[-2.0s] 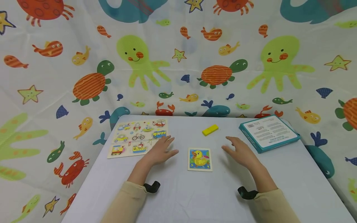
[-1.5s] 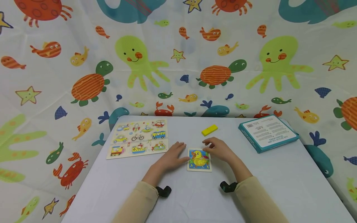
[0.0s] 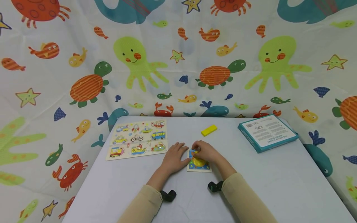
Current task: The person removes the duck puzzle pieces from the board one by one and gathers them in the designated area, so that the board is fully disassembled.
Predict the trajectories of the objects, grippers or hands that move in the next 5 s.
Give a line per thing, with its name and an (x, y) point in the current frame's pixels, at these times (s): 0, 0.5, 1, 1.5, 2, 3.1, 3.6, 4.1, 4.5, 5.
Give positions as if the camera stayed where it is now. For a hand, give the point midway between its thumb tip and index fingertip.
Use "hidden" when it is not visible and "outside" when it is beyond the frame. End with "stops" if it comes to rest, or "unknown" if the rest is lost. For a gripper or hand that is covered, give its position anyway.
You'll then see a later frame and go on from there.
blue corner puzzle piece with orange duck beak: (192, 153) (192, 152) (195, 150) (211, 146) (220, 151) stops
right hand: (189, 153) (190, 151) (193, 147) (209, 143) (220, 147) (220, 149) (209, 146) (195, 151) (193, 153) (192, 155)

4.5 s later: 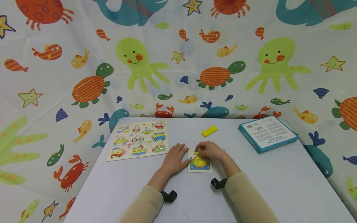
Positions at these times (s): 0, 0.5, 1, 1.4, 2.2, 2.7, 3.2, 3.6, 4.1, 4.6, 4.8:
puzzle piece with yellow duck head: (198, 154) (198, 154) (199, 153) (199, 153) (199, 153) (204, 148) (219, 146) (229, 149) (231, 151) stops
right hand: (194, 153) (193, 156) (193, 155) (194, 154) (196, 151) (202, 145) (217, 143) (226, 146) (229, 148) stops

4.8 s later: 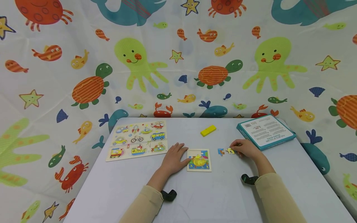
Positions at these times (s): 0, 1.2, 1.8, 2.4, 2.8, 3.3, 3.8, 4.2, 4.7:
right hand: (229, 148) (213, 146) (201, 151) (200, 152) (200, 154) (199, 156) (199, 153) stops

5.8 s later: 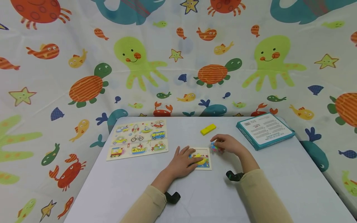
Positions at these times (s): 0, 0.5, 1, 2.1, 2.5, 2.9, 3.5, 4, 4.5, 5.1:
blue corner puzzle piece with pink patch: (214, 146) (236, 145) (242, 150) stops
right hand: (210, 144) (233, 143) (240, 146) (237, 147) (235, 145) (216, 142) (192, 152) (191, 156) stops

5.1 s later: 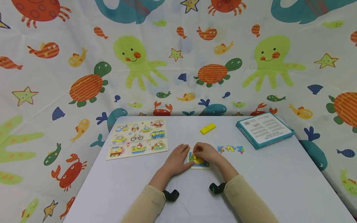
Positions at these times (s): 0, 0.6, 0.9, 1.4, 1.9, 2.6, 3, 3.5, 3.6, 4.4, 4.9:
blue and yellow edge puzzle piece with duck chest: (192, 157) (202, 149) (213, 148) (222, 155) stops
right hand: (191, 154) (201, 147) (212, 145) (221, 153) (221, 155) (221, 154) (212, 151) (196, 153) stops

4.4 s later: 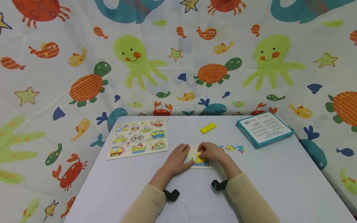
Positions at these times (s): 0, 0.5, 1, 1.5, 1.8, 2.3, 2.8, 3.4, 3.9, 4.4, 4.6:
yellow cross-shaped puzzle piece with duck body: (199, 155) (199, 155) (199, 155) (199, 155) (199, 155) (199, 154) (206, 149) (223, 151) (234, 156) stops
right hand: (196, 155) (196, 153) (196, 153) (196, 152) (195, 153) (195, 152) (202, 146) (220, 146) (231, 150) (232, 153) (231, 153)

